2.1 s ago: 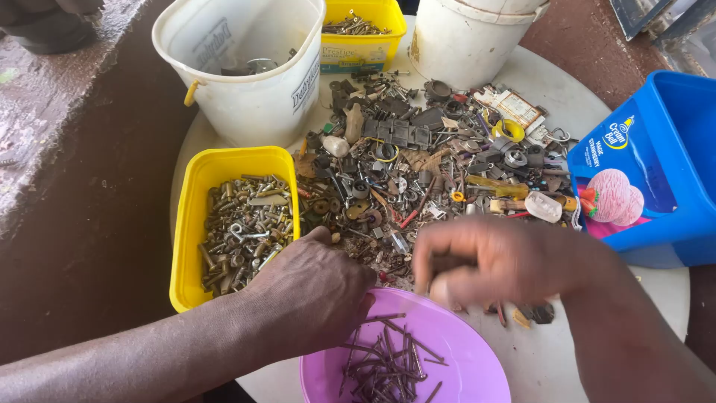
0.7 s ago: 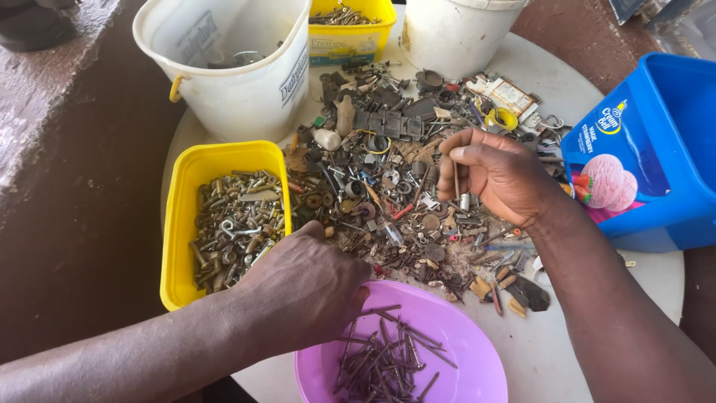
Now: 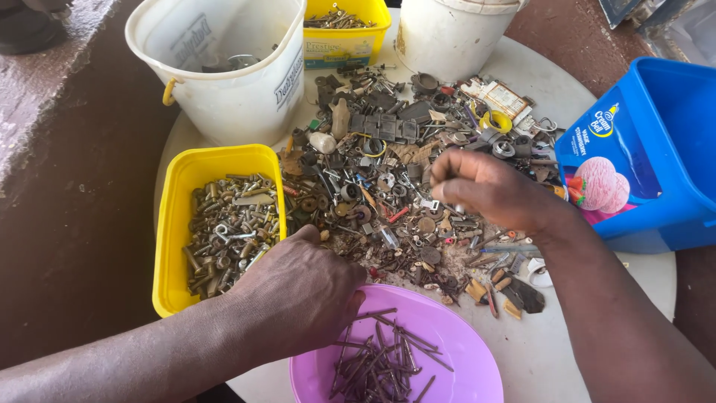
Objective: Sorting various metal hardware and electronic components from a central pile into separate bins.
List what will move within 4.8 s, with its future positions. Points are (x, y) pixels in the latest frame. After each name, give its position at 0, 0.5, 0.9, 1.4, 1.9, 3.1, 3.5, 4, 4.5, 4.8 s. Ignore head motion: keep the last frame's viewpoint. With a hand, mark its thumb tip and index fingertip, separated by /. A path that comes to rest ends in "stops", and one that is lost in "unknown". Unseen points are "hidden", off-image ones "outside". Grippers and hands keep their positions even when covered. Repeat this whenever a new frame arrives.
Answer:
purple plastic bowl of nails: (396, 351) (396, 351) (396, 351) (411, 364) stops
small bunch of rusty nails: hidden hidden hidden hidden hidden hidden (454, 188) (448, 198) (450, 179) (452, 167)
left hand: (360, 296)/(334, 303) (359, 299)/(331, 306) (358, 296)/(331, 306) (354, 316)/(336, 332) (340, 318)/(336, 324) (339, 320)/(338, 324) (340, 319)/(338, 323) (334, 322)/(337, 324) (342, 321)/(341, 325) (339, 318)/(338, 324)
right hand: (438, 195)/(437, 191) (458, 253)/(416, 234) (432, 207)/(419, 211) (461, 165)/(451, 157) (465, 174)/(459, 170) (413, 221)/(414, 209) (424, 206)/(436, 203) (443, 186)/(421, 189) (417, 196)/(395, 187) (427, 178)/(428, 175)

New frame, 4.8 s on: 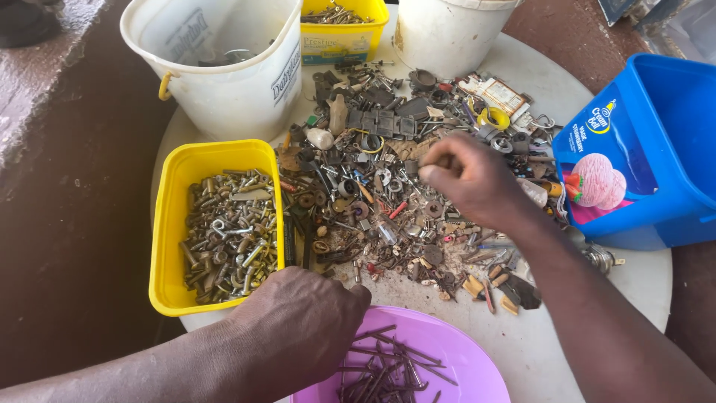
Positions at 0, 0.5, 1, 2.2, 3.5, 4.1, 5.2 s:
small bunch of rusty nails: (450, 163) (442, 343) hidden hidden hidden hidden hidden
left hand: (337, 314)/(336, 321) (357, 329)/(338, 314) (336, 323)/(335, 318) (337, 320)/(337, 319) stops
right hand: (425, 174)/(426, 172) (429, 373)/(376, 357) (464, 169)/(467, 181) (456, 183)/(447, 166) (501, 214)/(499, 211) (476, 259)/(462, 262) (485, 211)/(477, 212)

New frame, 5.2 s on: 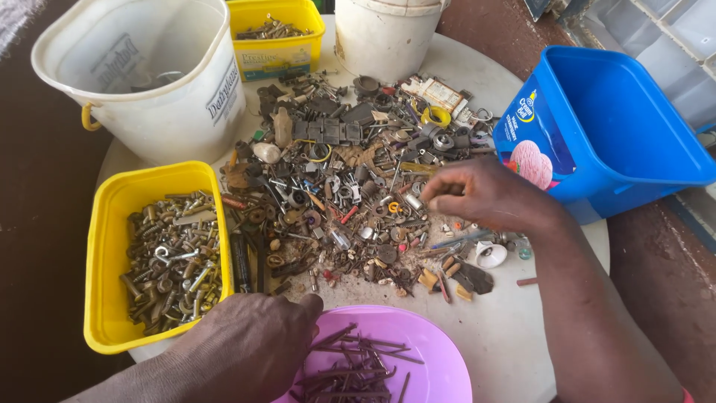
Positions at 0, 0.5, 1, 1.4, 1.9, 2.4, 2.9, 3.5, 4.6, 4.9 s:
left hand: (301, 330)/(295, 333) (298, 329)/(294, 334) (297, 329)/(293, 336) (298, 328)/(295, 335) (304, 328)/(295, 338) (298, 330)/(295, 335) (297, 329)/(291, 336) (299, 330)/(294, 338) (304, 328)/(300, 333) (320, 331)/(308, 329)
right hand: (432, 207)/(425, 209) (437, 212)/(430, 215) (417, 217)/(420, 220) (447, 161)/(445, 165) (440, 160)/(439, 155) (434, 194)/(408, 185) (413, 208)/(412, 208) (415, 252)/(409, 254) (392, 223)/(395, 228) (392, 214)/(390, 217)

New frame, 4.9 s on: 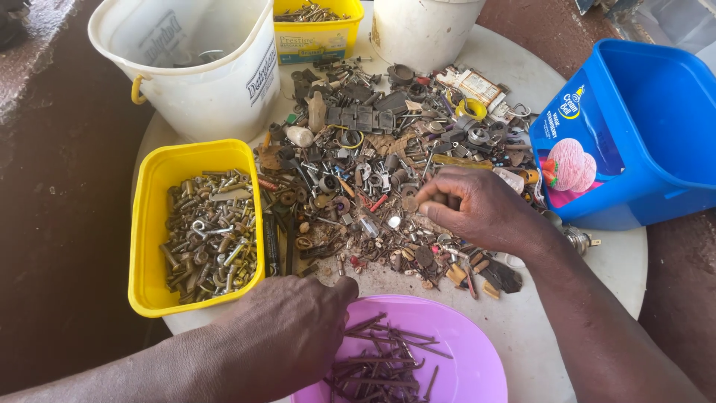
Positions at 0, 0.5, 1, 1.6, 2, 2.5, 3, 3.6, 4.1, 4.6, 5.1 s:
purple plastic bowl of nails: (407, 356) (434, 352) (508, 336) (405, 367) (376, 364) stops
left hand: (345, 317)/(333, 315) (352, 312)/(339, 326) (264, 157)/(282, 155) (330, 376)/(307, 341) (292, 357)/(296, 349) (288, 352)/(290, 343) (286, 349)/(285, 345) (289, 343)/(295, 333) (296, 344)/(293, 333) (292, 344)/(292, 336) (299, 345)/(294, 334)
right hand: (423, 207)/(420, 210) (421, 296)/(404, 292) (494, 273)/(466, 267) (402, 314)/(385, 298) (382, 247)/(375, 257) (379, 250)/(374, 252) (402, 210)/(398, 207) (392, 255)/(381, 257) (412, 219)/(400, 229) (388, 232)/(390, 239) (395, 243)/(381, 254)

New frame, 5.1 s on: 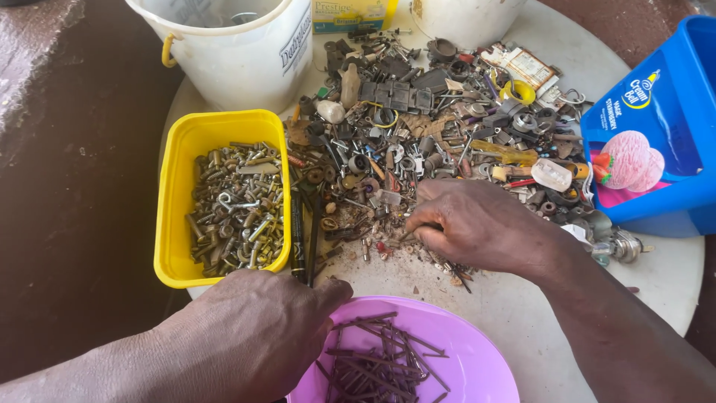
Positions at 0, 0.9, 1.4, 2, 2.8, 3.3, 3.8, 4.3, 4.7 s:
handful of small nails: (407, 235) (409, 238) (425, 247) (445, 233) (453, 219) (460, 222) (469, 225) hidden hidden
left hand: (324, 326)/(319, 314) (313, 322)/(318, 314) (312, 322)/(317, 316) (316, 326)/(318, 317) (317, 324)/(318, 317) (308, 324)/(318, 321) (314, 323)/(317, 321) (314, 322)/(314, 324) (306, 328)/(316, 323)
right hand: (428, 229)/(411, 239) (434, 232)/(419, 241) (441, 230)/(437, 239) (434, 245)/(438, 253) (439, 225)/(439, 235) (428, 242)/(426, 251) (439, 235)/(445, 236) (460, 222)/(449, 222) (439, 260)/(447, 268)

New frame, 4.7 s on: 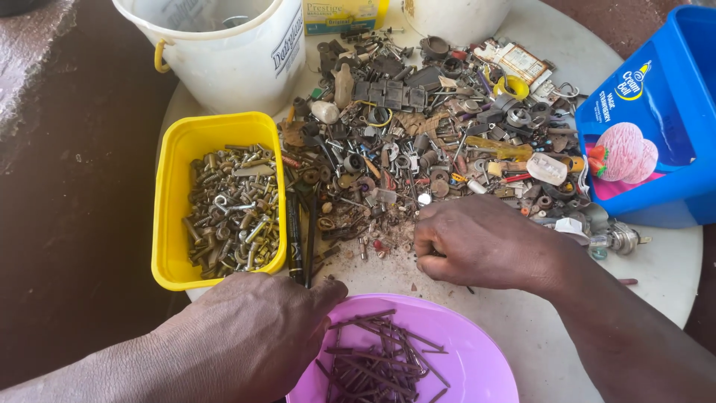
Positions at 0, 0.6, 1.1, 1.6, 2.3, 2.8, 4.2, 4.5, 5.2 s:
left hand: (303, 327)/(312, 322) (328, 326)/(326, 321) (331, 252)/(353, 239) (325, 207)/(324, 205) (274, 223)/(298, 167) (289, 200)/(296, 164) (289, 204)/(293, 170) (288, 205)/(296, 166) (287, 205)/(293, 163)
right hand: (434, 256)/(442, 264) (422, 198)/(418, 197) (405, 223)/(396, 227) (393, 227)/(399, 220) (408, 213)/(402, 207) (381, 212)/(374, 199) (421, 192)/(408, 171) (438, 182)/(418, 174) (467, 159)/(458, 155)

